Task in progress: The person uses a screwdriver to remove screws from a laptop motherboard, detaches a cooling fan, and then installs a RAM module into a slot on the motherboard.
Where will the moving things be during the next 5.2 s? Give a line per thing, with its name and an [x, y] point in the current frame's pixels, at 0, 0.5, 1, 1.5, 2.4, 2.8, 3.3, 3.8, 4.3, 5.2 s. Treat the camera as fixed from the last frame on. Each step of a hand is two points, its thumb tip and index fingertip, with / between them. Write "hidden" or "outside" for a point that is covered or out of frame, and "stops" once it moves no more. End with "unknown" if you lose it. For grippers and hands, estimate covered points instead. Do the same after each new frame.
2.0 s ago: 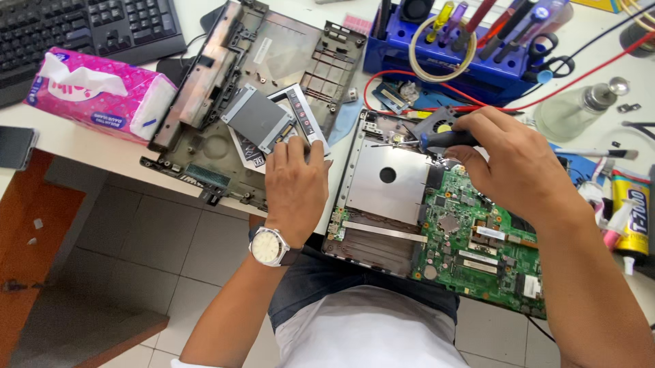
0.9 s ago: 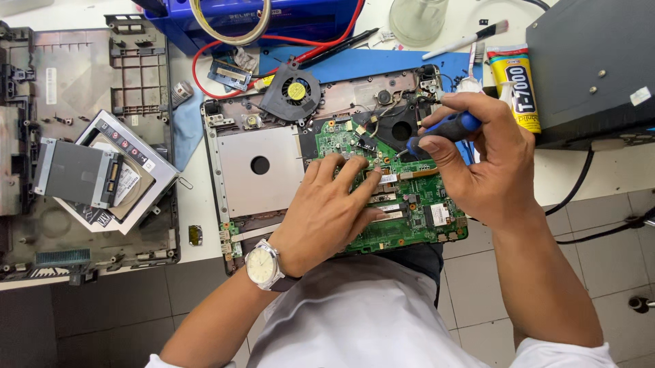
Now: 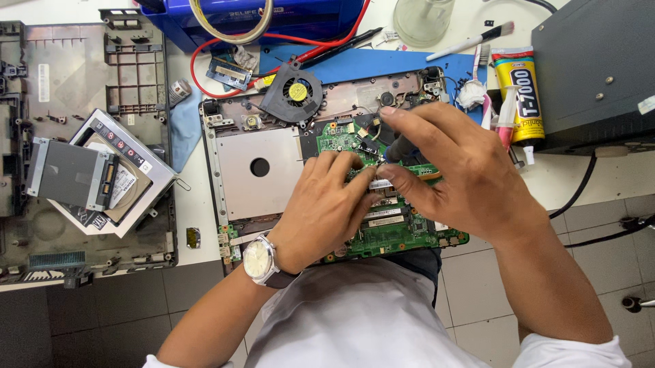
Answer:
blue and black screwdriver: [399, 149] [403, 152] [397, 140] [405, 136] [407, 139] [396, 141] [404, 139] [446, 171] [440, 173] [433, 193]
left hand: [378, 192]/[371, 172] [391, 171]/[389, 132] [385, 161]/[378, 74] [384, 160]/[386, 83] [379, 158]/[365, 75] [373, 161]/[365, 82] [360, 165]/[366, 119] [380, 203]/[388, 195] [378, 202]/[389, 195] [405, 205]/[414, 173]
right hand: [382, 167]/[387, 113] [394, 157]/[376, 119] [402, 140]/[377, 115] [375, 154]/[388, 114] [373, 161]/[388, 108] [374, 158]/[384, 115] [408, 148]/[406, 116] [442, 177]/[444, 150] [434, 178]/[437, 154] [433, 200]/[415, 171]

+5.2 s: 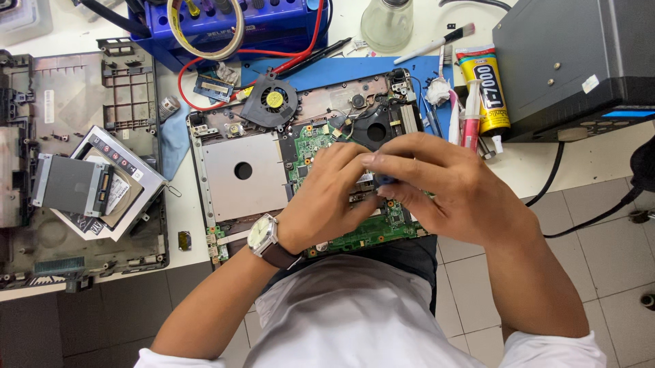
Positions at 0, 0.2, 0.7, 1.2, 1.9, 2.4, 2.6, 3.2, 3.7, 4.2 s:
blue and black screwdriver: [386, 178] [391, 170] [388, 173] [393, 170] [383, 178] [379, 181] [387, 172] [379, 170] [378, 175] [367, 178]
left hand: [374, 197]/[379, 166] [384, 184]/[395, 153] [368, 185]/[380, 118] [375, 184]/[370, 116] [371, 186]/[363, 116] [370, 191]/[368, 115] [346, 191]/[364, 132] [336, 202]/[331, 197] [333, 204]/[334, 189] [327, 216]/[335, 195]
right hand: [388, 185]/[367, 159] [371, 188]/[383, 147] [389, 181]/[371, 159] [383, 188]/[372, 141] [387, 192]/[367, 156] [377, 190]/[357, 164] [377, 182]/[364, 157] [370, 183]/[364, 152] [378, 188]/[363, 158] [364, 190]/[368, 154]

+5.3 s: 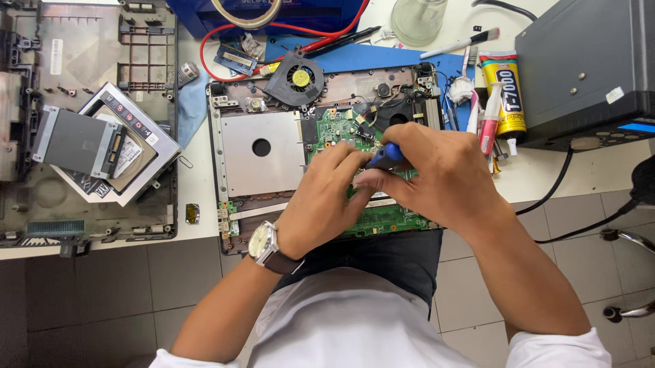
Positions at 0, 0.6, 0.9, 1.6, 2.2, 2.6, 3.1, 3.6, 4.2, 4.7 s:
blue and black screwdriver: [383, 158] [381, 170] [378, 165] [370, 164] [384, 169] [380, 176] [373, 167] [386, 165] [416, 119] [403, 126]
left hand: [371, 183]/[373, 163] [367, 177]/[362, 171] [373, 174]/[364, 174] [360, 174]/[359, 179] [368, 180]/[367, 177] [360, 175]/[368, 169] [364, 178]/[361, 176] [377, 184]/[377, 153] [362, 177]/[373, 161] [370, 175]/[370, 163]
right hand: [359, 177]/[391, 146] [359, 188]/[383, 157] [365, 179]/[380, 154] [359, 184]/[356, 142] [362, 183]/[364, 143] [385, 183]/[350, 165] [367, 176]/[368, 154] [372, 179]/[369, 149] [397, 127]/[410, 109] [388, 139]/[378, 111]

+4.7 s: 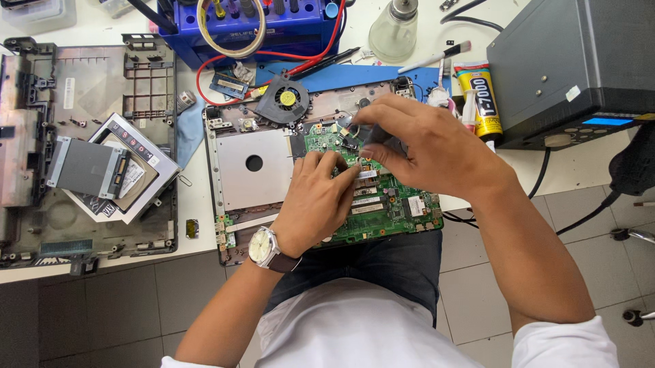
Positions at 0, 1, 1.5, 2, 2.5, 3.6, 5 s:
blue and black screwdriver: [377, 136] [411, 149] [407, 167] [401, 170] [374, 164] [293, 146] [254, 165]
left hand: [355, 184]/[355, 172] [365, 189]/[368, 176] [366, 190]/[369, 175] [337, 191]/[350, 166] [335, 200]/[342, 189] [243, 176]/[248, 149] [292, 155]/[269, 119]
right hand: [364, 148]/[352, 123] [395, 164]/[394, 139] [406, 175]/[391, 164] [389, 183]/[379, 156] [362, 178]/[365, 159] [298, 161]/[295, 156] [302, 138]/[299, 106]

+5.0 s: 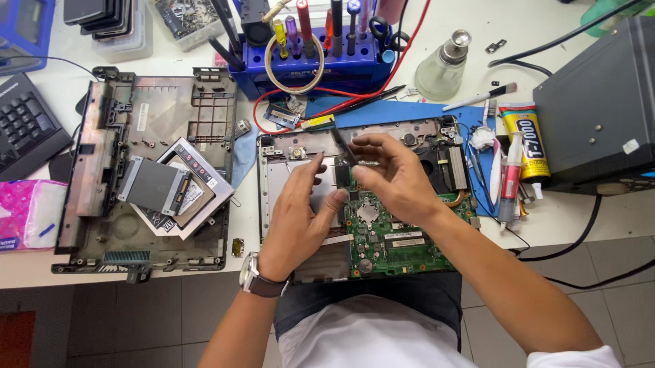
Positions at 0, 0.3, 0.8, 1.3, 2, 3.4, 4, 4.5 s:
laptop cooling fan: [343, 146] [387, 170] [412, 183] [426, 180] [433, 175] [447, 169] [451, 166] [457, 165]
left hand: [345, 189]/[323, 152] [403, 202]/[373, 149] [418, 217]/[410, 166] [431, 212]/[426, 164] [430, 208]/[435, 157] [397, 166]/[396, 154] [402, 160]/[420, 152] [409, 173]/[408, 170]
right hand: [354, 172]/[350, 141] [403, 189]/[391, 151] [502, 179]/[488, 161] [498, 177]/[489, 164] [477, 180]/[475, 162] [444, 208]/[439, 144] [451, 205]/[450, 135] [456, 204]/[457, 134]

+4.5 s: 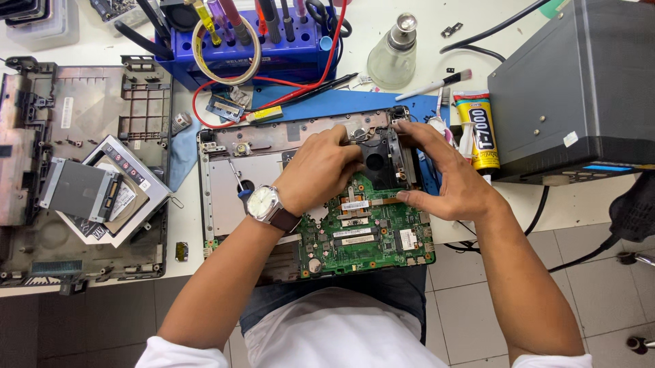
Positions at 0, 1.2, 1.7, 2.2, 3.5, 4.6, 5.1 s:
laptop cooling fan: [400, 158] [399, 158] [401, 156] [395, 159] [372, 167] stops
left hand: [357, 167]/[356, 164] [349, 151]/[359, 134] [353, 153]/[360, 134] [349, 144]/[357, 132] [364, 205]/[358, 149] [365, 201]/[363, 145] [366, 202]/[364, 147]
right hand: [400, 199]/[399, 126] [394, 200]/[393, 129] [397, 198]/[397, 124] [391, 200]/[388, 134] [392, 198]/[400, 123] [411, 180]/[417, 149] [410, 163]/[419, 125]

